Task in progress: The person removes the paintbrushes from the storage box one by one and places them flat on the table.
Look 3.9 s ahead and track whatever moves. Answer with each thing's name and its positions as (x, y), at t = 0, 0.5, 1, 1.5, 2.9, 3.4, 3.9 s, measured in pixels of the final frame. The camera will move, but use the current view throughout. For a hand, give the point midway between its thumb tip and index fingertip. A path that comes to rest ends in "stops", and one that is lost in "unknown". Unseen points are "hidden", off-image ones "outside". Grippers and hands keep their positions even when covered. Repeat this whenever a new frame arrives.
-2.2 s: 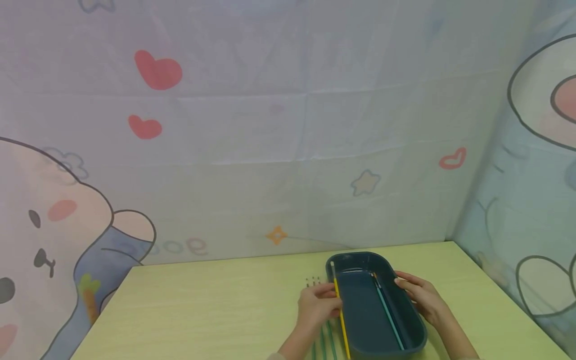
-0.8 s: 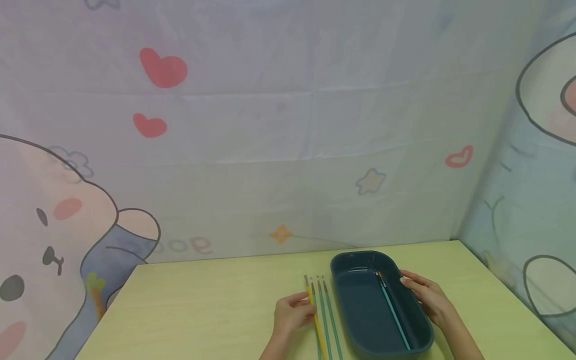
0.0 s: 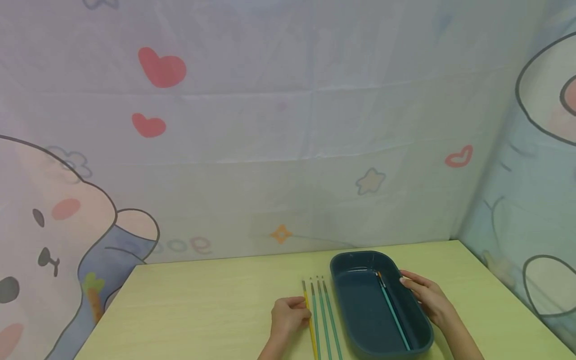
left hand: (305, 298) (305, 300) (305, 301) (304, 301) (313, 281) (323, 272) (338, 268)

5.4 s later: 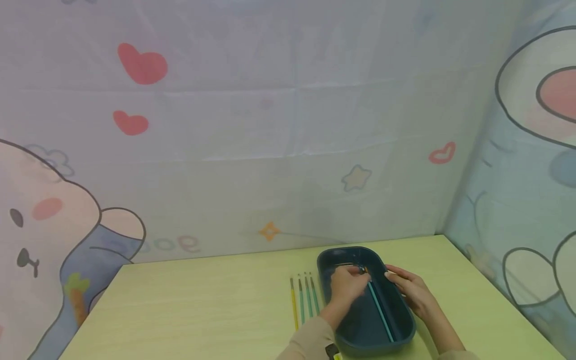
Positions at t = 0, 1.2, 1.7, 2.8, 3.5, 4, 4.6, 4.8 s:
left hand: (358, 266) (370, 285) (371, 290) (370, 296) (367, 296) (370, 292) (370, 286) (370, 283)

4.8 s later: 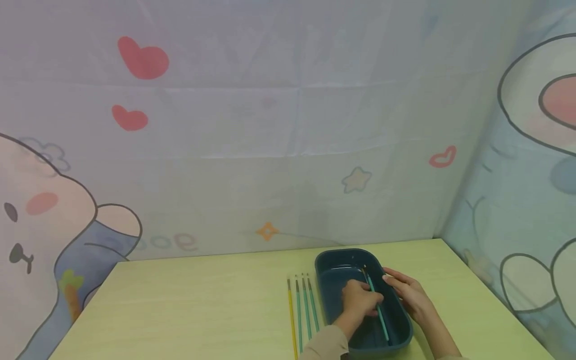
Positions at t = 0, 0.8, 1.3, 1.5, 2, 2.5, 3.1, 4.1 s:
teal paintbrush: (375, 304) (372, 300) (365, 300) (363, 300) (357, 298) (345, 300) (336, 301) (316, 311)
left hand: (368, 286) (364, 281) (357, 280) (356, 280) (349, 279) (339, 281) (328, 283) (309, 294)

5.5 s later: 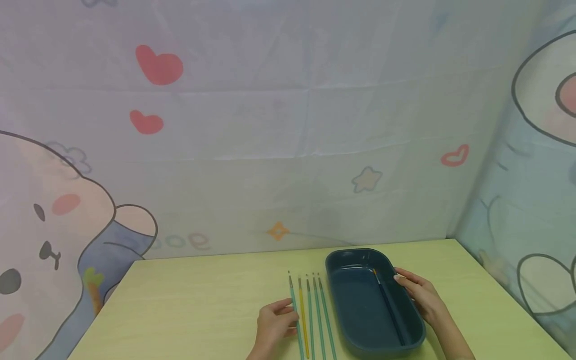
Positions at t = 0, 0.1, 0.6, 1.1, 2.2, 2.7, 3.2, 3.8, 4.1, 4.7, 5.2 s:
left hand: (293, 300) (292, 300) (294, 300) (294, 301) (292, 300) (298, 290) (310, 281) (327, 273) (335, 270) (351, 271) (363, 274)

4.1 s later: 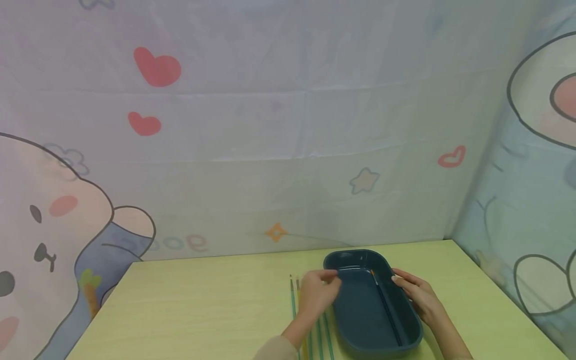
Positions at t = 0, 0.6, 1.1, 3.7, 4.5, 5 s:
left hand: (333, 271) (348, 272) (361, 274) (380, 304) (379, 302) (379, 295)

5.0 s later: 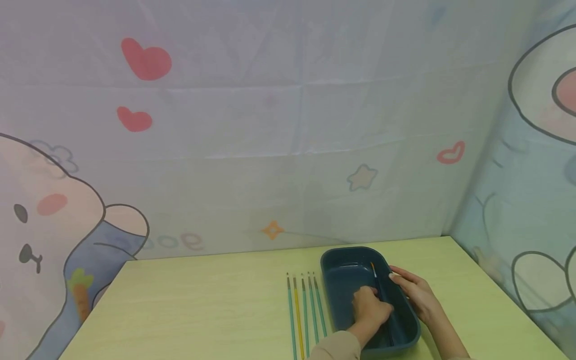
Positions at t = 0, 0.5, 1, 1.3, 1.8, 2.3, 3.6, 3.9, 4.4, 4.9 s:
dark blue paintbrush: (383, 301) (382, 297) (379, 289) (376, 289) (370, 290) (362, 291) (329, 301) (323, 306) (305, 313) (292, 316)
left hand: (376, 293) (374, 286) (374, 275) (371, 276) (363, 276) (356, 277) (326, 290) (318, 293) (300, 298) (288, 301)

